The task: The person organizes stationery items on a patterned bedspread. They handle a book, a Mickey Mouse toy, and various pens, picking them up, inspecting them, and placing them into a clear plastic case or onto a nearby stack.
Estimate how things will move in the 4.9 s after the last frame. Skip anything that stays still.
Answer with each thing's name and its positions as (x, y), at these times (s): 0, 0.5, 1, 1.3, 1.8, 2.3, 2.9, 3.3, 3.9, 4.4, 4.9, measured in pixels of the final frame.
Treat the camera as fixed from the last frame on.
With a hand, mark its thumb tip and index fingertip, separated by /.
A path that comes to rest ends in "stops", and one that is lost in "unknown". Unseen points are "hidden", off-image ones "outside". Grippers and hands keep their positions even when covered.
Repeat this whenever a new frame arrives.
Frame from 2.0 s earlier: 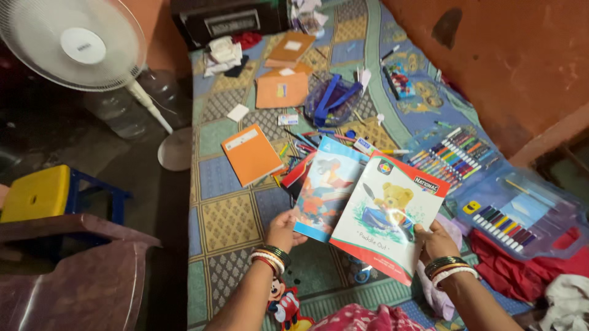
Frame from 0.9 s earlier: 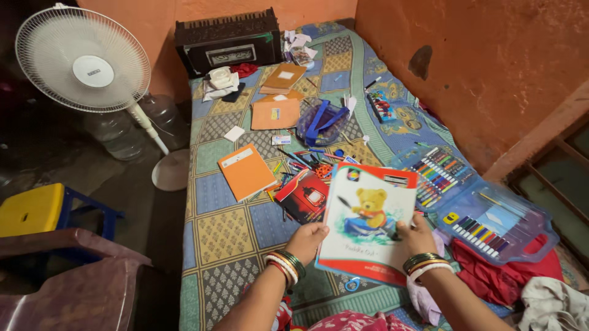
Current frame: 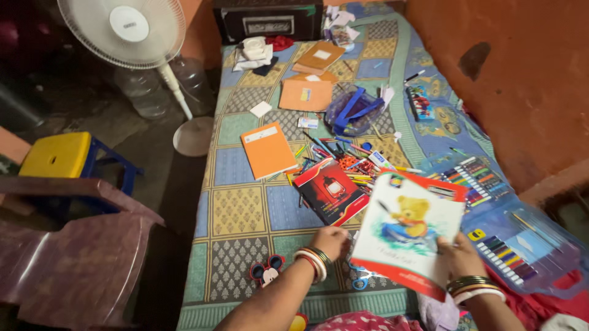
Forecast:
teddy bear cover notebook: (410, 233) (427, 231) (431, 239) (429, 239) (402, 223) (380, 219) (373, 226) (365, 230) (354, 242) (354, 247) (356, 235)
red lantern cover notebook: (331, 191) (331, 191) (338, 170) (337, 161) (343, 162) (337, 191) hidden hidden hidden hidden hidden
left hand: (345, 232)/(348, 237) (321, 226)/(323, 226) (324, 224)/(320, 232) (324, 213)/(316, 209) (331, 216)/(332, 203) (335, 226)/(338, 210) (330, 221)/(332, 227) (326, 223)/(326, 216) (319, 236)/(321, 231) (317, 245)/(322, 239) (317, 213)/(314, 215)
right hand: (440, 240)/(438, 234) (452, 238)/(451, 233) (454, 246)/(454, 245) (456, 248)/(454, 246) (431, 228)/(428, 219) (411, 222)/(413, 222) (399, 230)/(399, 219) (382, 244)/(383, 239) (374, 250)/(379, 246) (372, 253)/(378, 248) (385, 220)/(384, 221)

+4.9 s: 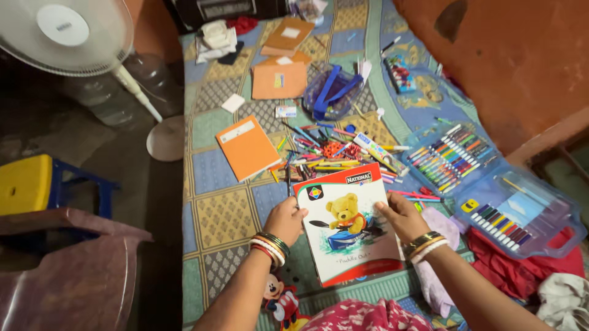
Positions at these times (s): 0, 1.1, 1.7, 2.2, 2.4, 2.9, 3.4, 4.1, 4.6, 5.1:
teddy bear cover notebook: (350, 225) (432, 249) outside outside outside outside outside outside outside outside
left hand: (306, 210)/(303, 213) (378, 240)/(379, 226) outside outside outside outside outside outside outside outside
right hand: (377, 204)/(376, 205) (458, 254)/(449, 240) outside outside outside outside outside outside outside outside

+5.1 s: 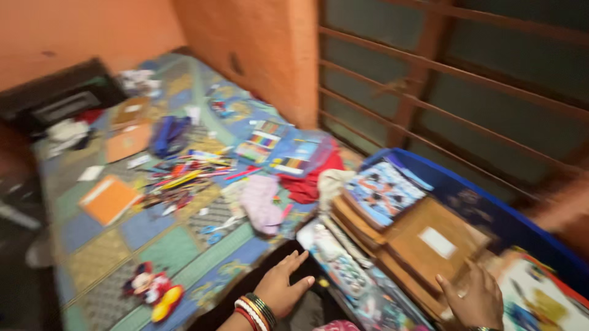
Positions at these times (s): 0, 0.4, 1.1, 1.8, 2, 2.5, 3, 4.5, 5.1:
Mickey Mouse pencil case: (154, 290) (154, 290) (154, 290) (173, 294) (169, 273) (60, 280) outside (58, 230) (59, 210)
left hand: (311, 281)/(306, 251) outside/(168, 322) outside outside outside (38, 313)/(61, 285) (2, 305)/(35, 289) (97, 232)/(119, 227) (91, 210)/(117, 206)
right hand: (440, 279)/(470, 259) (329, 298)/(343, 275) (198, 322)/(208, 292) (192, 318)/(198, 280) (175, 304)/(195, 278) (72, 323)/(108, 274) outside/(64, 292) (75, 238)/(111, 223) (67, 232)/(110, 220)

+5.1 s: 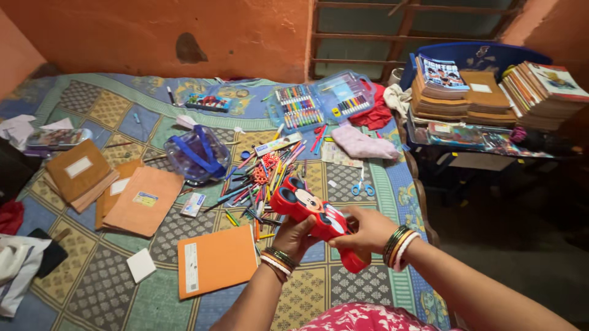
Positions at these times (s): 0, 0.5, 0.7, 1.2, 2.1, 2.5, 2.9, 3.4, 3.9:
Mickey Mouse pencil case: (322, 221) (332, 222) (333, 227) (328, 233) (329, 235) (325, 236) (306, 215) stops
left hand: (312, 217)/(314, 202) (323, 219)/(327, 204) (323, 223)/(327, 209) (319, 229)/(321, 211) (332, 236)/(330, 203) (320, 234)/(323, 217) (299, 214)/(299, 200) (284, 223)/(296, 199) (293, 216)/(303, 199)
right hand: (331, 245)/(337, 211) (335, 241)/(343, 205) (335, 248)/(337, 209) (334, 247)/(328, 216) (309, 224)/(304, 190) (302, 219)/(299, 183) (333, 269)/(321, 212) (367, 204)/(346, 202) (352, 244)/(335, 206)

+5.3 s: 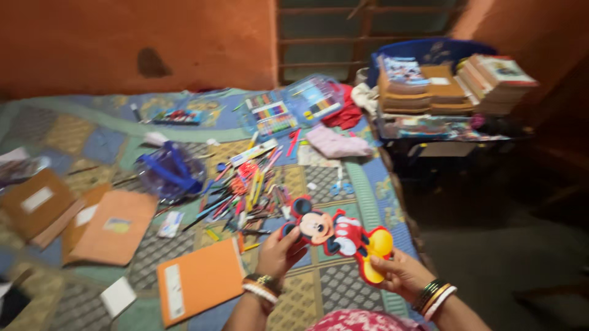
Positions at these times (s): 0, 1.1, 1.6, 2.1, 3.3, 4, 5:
Mickey Mouse pencil case: (342, 236) (538, 257) (575, 239) (514, 166) (481, 143) (477, 141) (403, 142)
small clear paint box: (405, 125) (405, 125) (405, 125) (405, 125) (405, 125) (413, 130) (377, 120)
left hand: (295, 230)/(298, 228) (524, 253)/(516, 252) (546, 220)/(541, 220) (495, 151)/(491, 155) (403, 150)/(401, 130) (397, 151)/(397, 128) (380, 134)/(369, 116)
right hand: (374, 257)/(368, 250) (587, 281)/(564, 278) outside (523, 180)/(524, 144) (475, 143)/(487, 125) (473, 140)/(483, 125) (410, 148)/(400, 128)

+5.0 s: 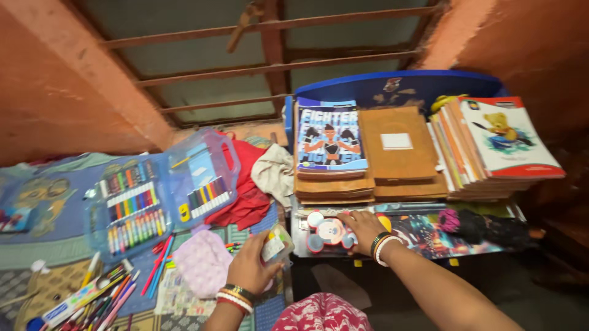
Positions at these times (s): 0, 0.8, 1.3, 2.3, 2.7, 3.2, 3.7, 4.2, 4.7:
small clear paint box: (275, 245) (333, 243) (415, 232) (410, 240) (407, 244) (407, 244) hidden hidden hidden
lilac cloth: (203, 262) (203, 262) (203, 262) (203, 262) (203, 262) (203, 262) (203, 262) (203, 262) (223, 272)
left hand: (281, 266)/(266, 231) (327, 265)/(327, 230) (343, 267)/(347, 227) (311, 287)/(301, 254) (325, 308)/(311, 273) outside outside outside outside
right hand: (352, 254)/(340, 215) (346, 236)/(346, 230) (423, 244)/(426, 237) (406, 203)/(401, 210) (504, 294)/(482, 293) outside (403, 285)/(400, 278) (291, 272)/(293, 270) (258, 288)/(249, 250)

